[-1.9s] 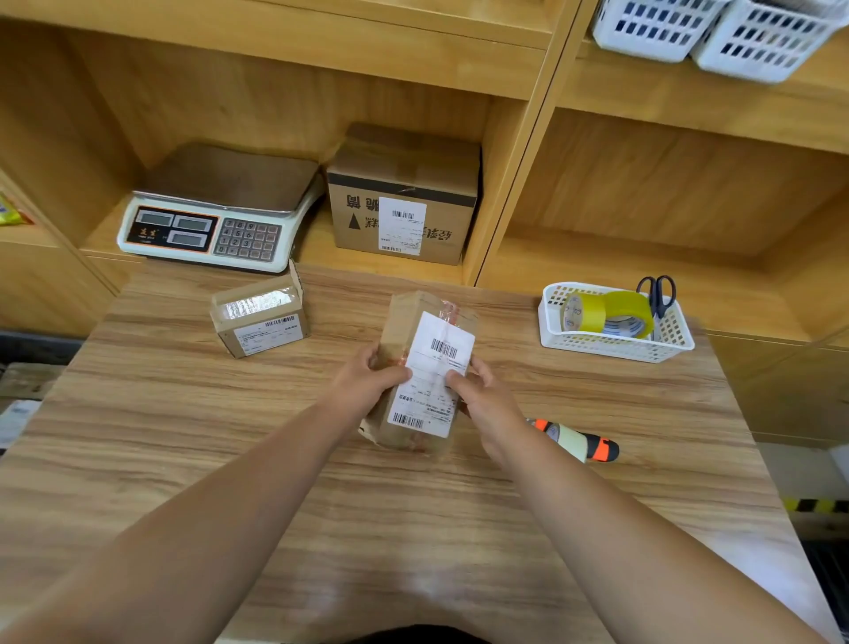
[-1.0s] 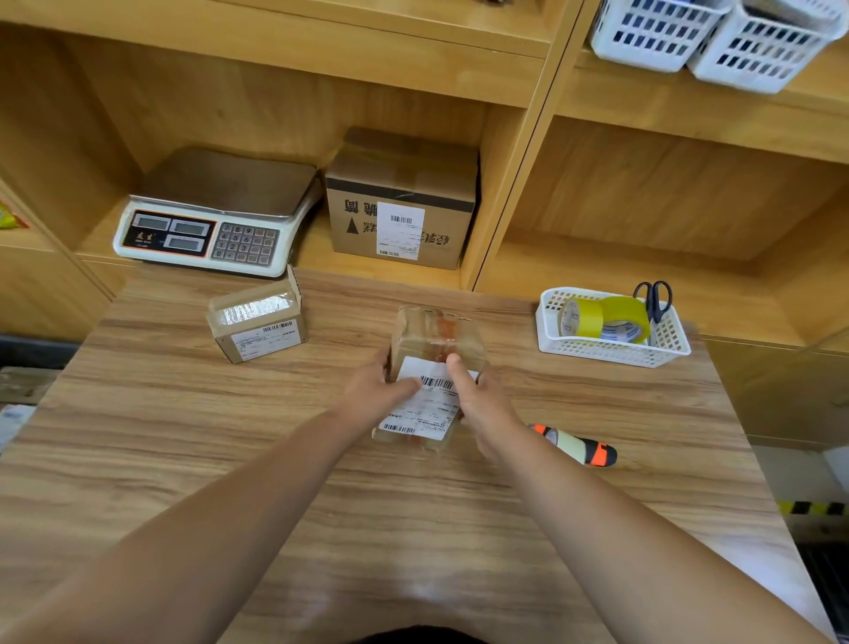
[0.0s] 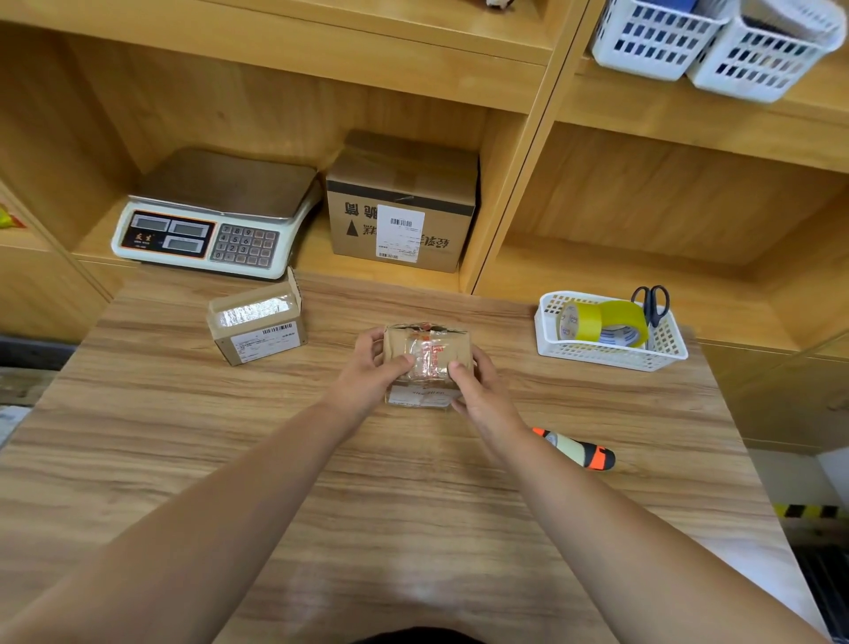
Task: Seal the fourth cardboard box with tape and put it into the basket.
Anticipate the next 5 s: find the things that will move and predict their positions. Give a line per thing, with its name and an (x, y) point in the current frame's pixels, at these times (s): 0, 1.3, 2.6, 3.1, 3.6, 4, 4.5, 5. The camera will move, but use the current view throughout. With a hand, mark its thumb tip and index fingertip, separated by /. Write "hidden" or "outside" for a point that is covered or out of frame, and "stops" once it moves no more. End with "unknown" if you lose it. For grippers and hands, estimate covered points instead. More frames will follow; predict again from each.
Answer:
taped cardboard box with red print: (427, 365) (408, 372) (422, 414) (432, 428) (424, 427) stops
roll of clear tape: (569, 449) (569, 449) (569, 449) (569, 449) (569, 449) (576, 463) (575, 479) (559, 491)
left hand: (415, 356)/(392, 331) (372, 348)/(347, 343) (388, 416)/(350, 388) (389, 425)/(360, 392) (535, 415)/(537, 406) (574, 426)/(558, 424) (572, 457)/(573, 451) (564, 465)/(557, 456)
right hand: (445, 361)/(451, 340) (452, 374)/(464, 368) (476, 409)/(486, 417) (483, 444)/(487, 442) (600, 414)/(586, 411) (587, 450)/(582, 434) (588, 464)/(591, 448) (591, 471)/(599, 454)

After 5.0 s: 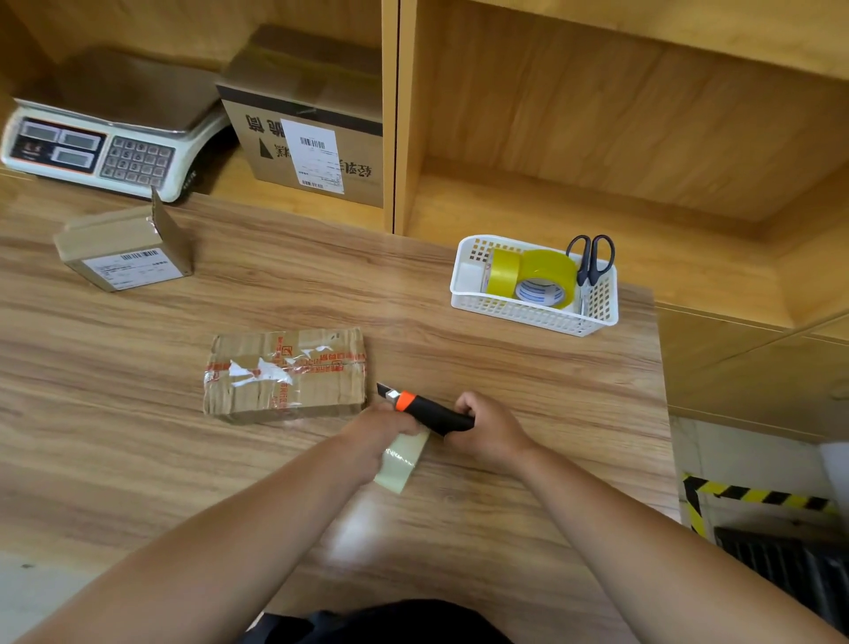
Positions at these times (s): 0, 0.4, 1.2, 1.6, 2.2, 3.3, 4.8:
roll of clear tape: (401, 458) (405, 457) (421, 438) (402, 400) (315, 372) (269, 352) (250, 349)
orange and black utility knife: (431, 412) (423, 411) (463, 391) (449, 388) (421, 428) stops
left hand: (418, 431)/(415, 419) (410, 428)/(408, 421) (418, 407)/(415, 402) (386, 366)/(382, 369) (289, 348)/(291, 353) (147, 376)/(140, 379) (189, 376)/(194, 382)
right hand: (446, 440)/(457, 424) (441, 435)/(454, 417) (484, 417)/(483, 396) (458, 405)/(453, 386) (328, 398)/(334, 383) (256, 346)/(296, 333) (236, 348)/(280, 343)

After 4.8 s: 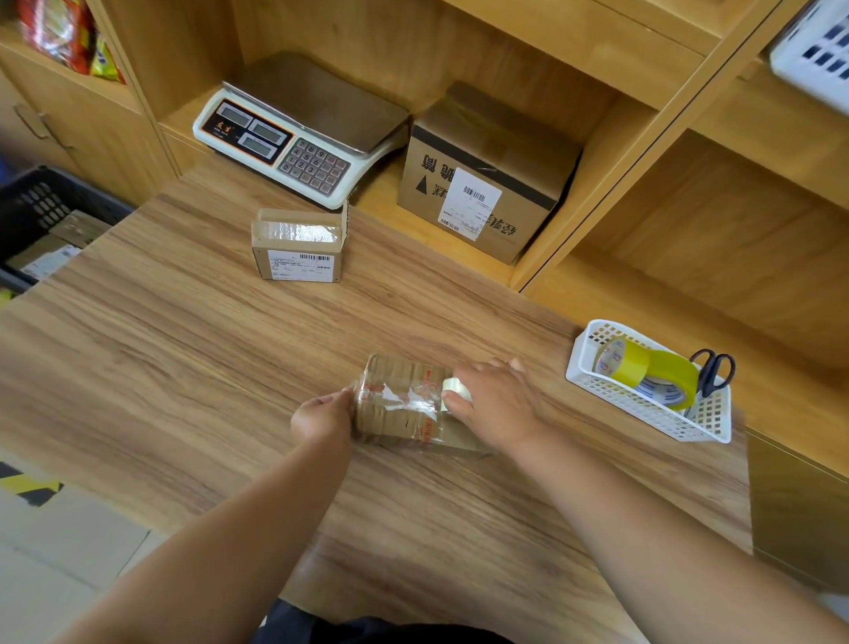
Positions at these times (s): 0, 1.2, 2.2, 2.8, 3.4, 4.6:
taped cardboard box with red print: (419, 405) (419, 405) (419, 405) (419, 405) (419, 405) (490, 409)
roll of clear tape: (458, 394) (471, 399) (530, 445) (522, 445) (517, 448) (521, 375)
left hand: (350, 390)/(353, 397) (426, 379)/(410, 352) (428, 391)/(425, 353) (447, 405)/(431, 358) (503, 474)/(522, 396) (504, 416)/(512, 355)
right hand: (448, 391)/(459, 389) (473, 409)/(481, 387) (547, 448)/(536, 427) (542, 443)/(526, 432) (544, 474)/(534, 451) (514, 387)/(514, 331)

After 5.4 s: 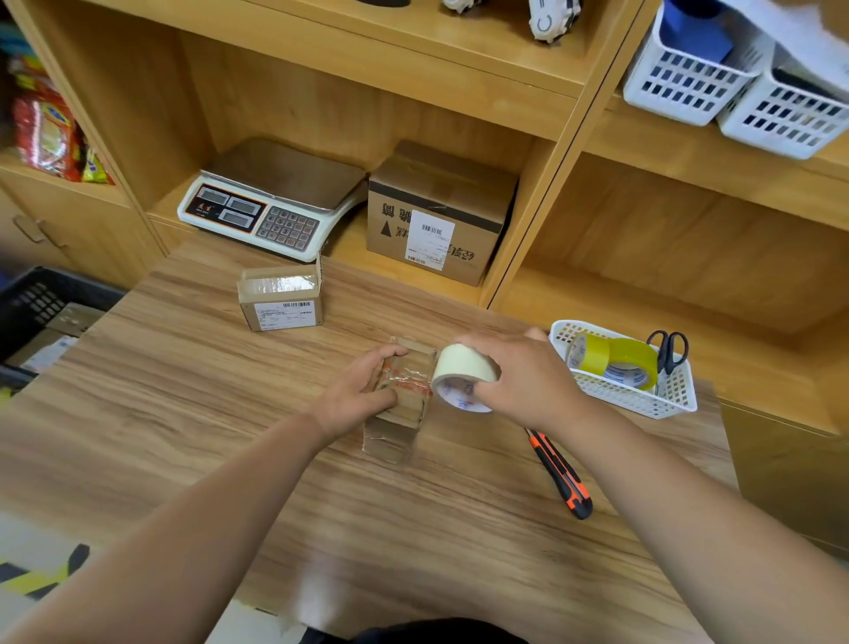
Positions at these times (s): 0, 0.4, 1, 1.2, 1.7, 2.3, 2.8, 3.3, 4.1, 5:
taped cardboard box with red print: (399, 402) (401, 399) (399, 400) (399, 399) (397, 412) (433, 418) (428, 468) (449, 474) (457, 474) (463, 473)
roll of clear tape: (464, 377) (482, 395) (467, 407) (463, 407) (450, 404) (478, 384) (422, 443) (422, 453) (495, 468) (568, 478)
left hand: (399, 399)/(411, 354) (395, 393)/(409, 351) (381, 384)/(403, 346) (380, 387)/(407, 345) (443, 428)/(451, 334) (445, 424)/(456, 332) (401, 461)/(405, 401) (405, 489)/(410, 417) (411, 492)/(414, 417) (411, 495)/(417, 421)
right hand: (471, 381)/(448, 346) (477, 391)/(462, 349) (467, 398)/(449, 358) (466, 402)/(447, 358) (443, 436)/(452, 391) (468, 385)/(487, 327) (405, 447)/(418, 399) (405, 465)/(425, 409) (495, 479)/(504, 442) (563, 486)/(575, 469)

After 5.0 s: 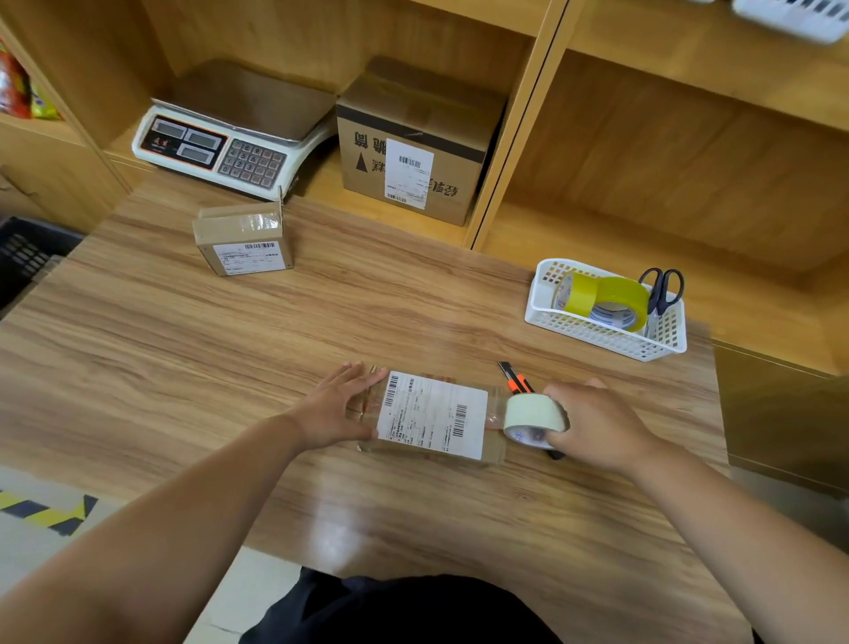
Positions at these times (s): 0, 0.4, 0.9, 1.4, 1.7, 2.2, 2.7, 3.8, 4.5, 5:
taped cardboard box with red print: (432, 416) (433, 417) (434, 417) (430, 415) (413, 401) (377, 378) (331, 385) (322, 378) (319, 382) (348, 341)
roll of clear tape: (535, 420) (537, 424) (530, 428) (527, 423) (510, 389) (395, 341) (346, 329) (415, 364) (379, 374) (356, 396)
left hand: (376, 437)/(384, 364) (375, 437)/(384, 365) (376, 435)/(384, 364) (372, 436)/(379, 366) (359, 432)/(358, 361) (403, 414)/(387, 299) (334, 385)/(348, 315) (312, 387)/(337, 322) (358, 397)/(351, 308) (332, 355)/(353, 290)
right hand: (528, 428)/(543, 410) (528, 427)/(540, 401) (529, 433)/(531, 404) (511, 434)/(526, 411) (504, 406)/(503, 367) (397, 352)/(382, 304) (364, 347)/(355, 302) (412, 373)/(400, 323) (353, 390)/(386, 348) (322, 412)/(361, 394)

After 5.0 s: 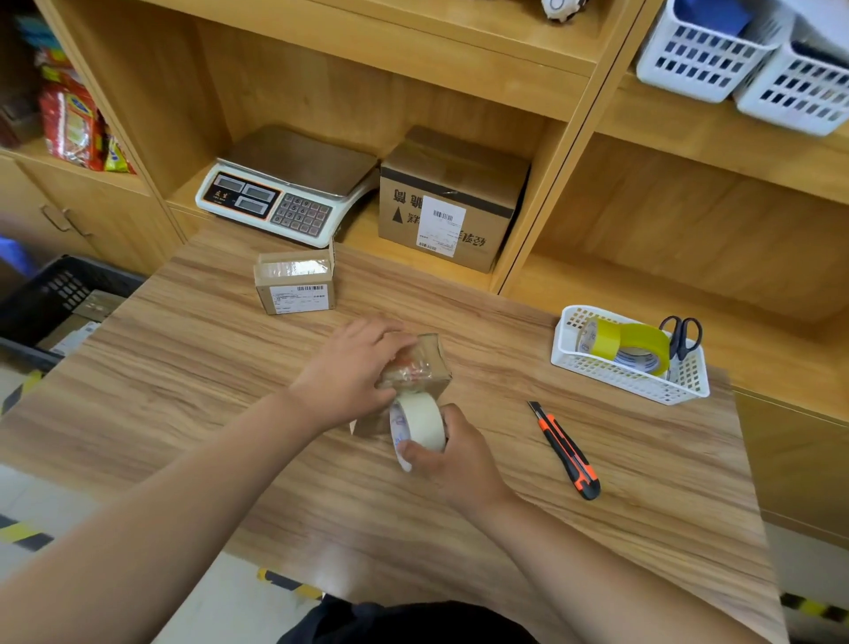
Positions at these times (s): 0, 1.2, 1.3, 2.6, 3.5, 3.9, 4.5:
taped cardboard box with red print: (405, 378) (390, 366) (388, 369) (405, 371) stops
roll of clear tape: (417, 429) (393, 434) (388, 437) (398, 448) (388, 442) (383, 442) (380, 446)
orange and black utility knife: (566, 450) hidden hidden (551, 427) (500, 382) (422, 406) (411, 401)
left hand: (392, 390)/(412, 332) (398, 410)/(391, 387) (396, 410)/(390, 385) (389, 405)/(393, 424) (380, 395)/(383, 420) stops
right hand: (390, 442)/(418, 428) (411, 384)/(400, 316) (409, 385)/(398, 318) (545, 455)/(557, 424) (497, 412)/(496, 395) (433, 433)/(444, 414) (469, 471)/(451, 416)

